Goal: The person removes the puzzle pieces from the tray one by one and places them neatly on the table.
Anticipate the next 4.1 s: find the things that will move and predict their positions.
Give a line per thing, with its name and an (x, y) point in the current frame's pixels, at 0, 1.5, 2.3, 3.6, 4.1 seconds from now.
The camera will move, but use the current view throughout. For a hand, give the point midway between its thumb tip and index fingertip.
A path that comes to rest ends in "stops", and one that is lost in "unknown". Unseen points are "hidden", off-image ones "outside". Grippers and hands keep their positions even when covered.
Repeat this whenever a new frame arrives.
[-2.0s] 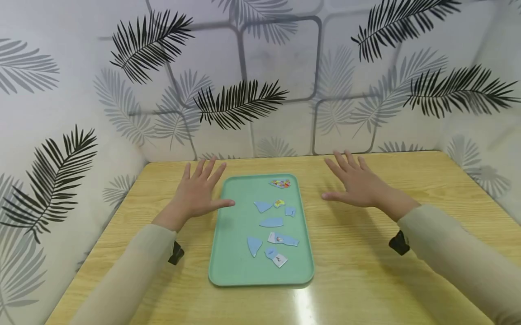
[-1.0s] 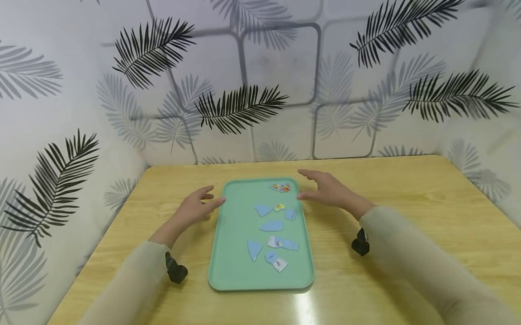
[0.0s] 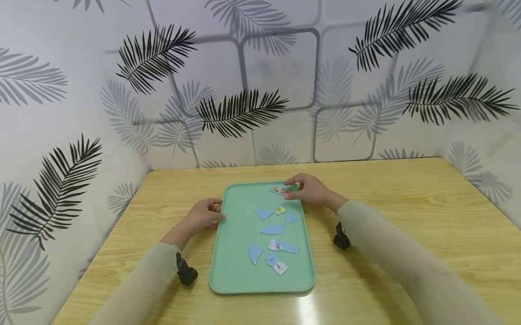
multicolored patterned puzzle piece: (281, 190) (281, 191) (282, 191) (315, 174) (318, 175)
right hand: (284, 189) (282, 190) (284, 189) (314, 174) (316, 174)

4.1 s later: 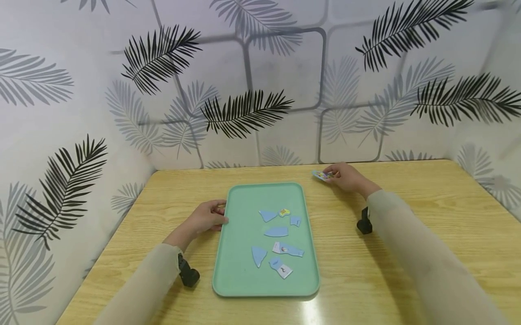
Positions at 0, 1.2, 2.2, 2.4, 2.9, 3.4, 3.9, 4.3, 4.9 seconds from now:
right hand: (321, 175) (324, 173) (325, 173) (325, 173) (326, 170) (322, 172) (312, 184) (303, 198) (295, 210)

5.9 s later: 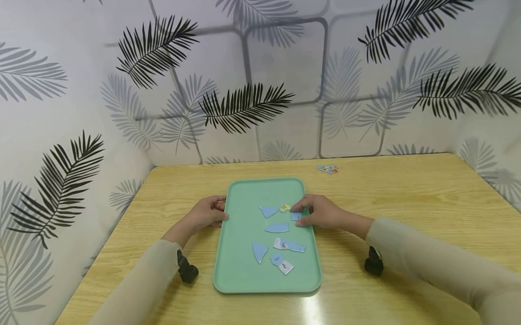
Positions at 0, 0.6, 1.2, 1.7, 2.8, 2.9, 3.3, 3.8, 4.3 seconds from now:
small blue squarish puzzle piece: (296, 217) (297, 217) (298, 215) (302, 209) (329, 181) (330, 180) stops
right hand: (293, 213) (293, 213) (294, 212) (299, 206) (324, 180) (325, 179) stops

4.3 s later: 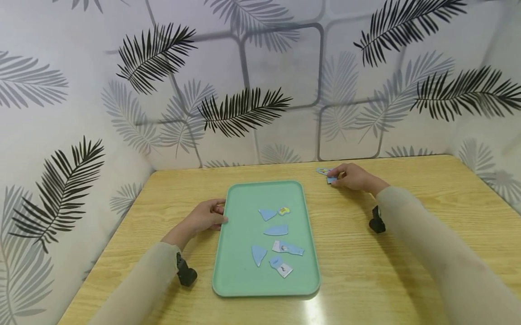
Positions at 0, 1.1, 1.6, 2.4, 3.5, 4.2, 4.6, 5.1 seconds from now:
right hand: (325, 179) (325, 179) (325, 178) (313, 182) (287, 203) (282, 208) stops

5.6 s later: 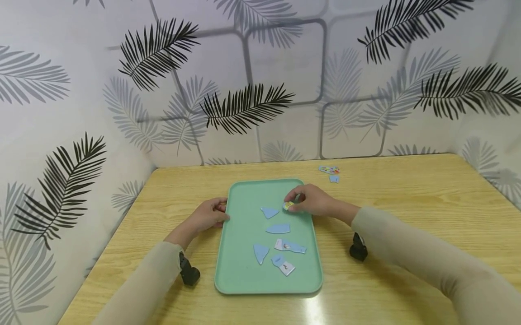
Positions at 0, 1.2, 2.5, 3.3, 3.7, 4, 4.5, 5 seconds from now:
small yellow and white puzzle piece: (288, 206) (316, 194) (338, 186) stops
right hand: (287, 203) (313, 193) (332, 184) stops

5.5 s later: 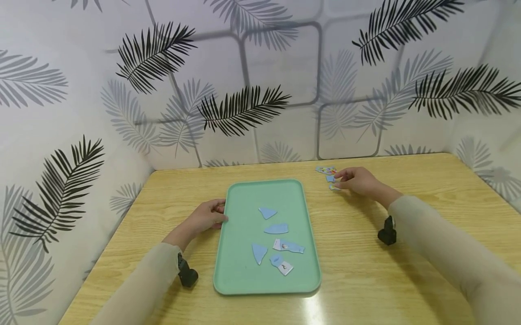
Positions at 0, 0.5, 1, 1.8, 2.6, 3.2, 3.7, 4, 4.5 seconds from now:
right hand: (330, 180) (318, 180) (298, 188) (275, 198) (267, 207) stops

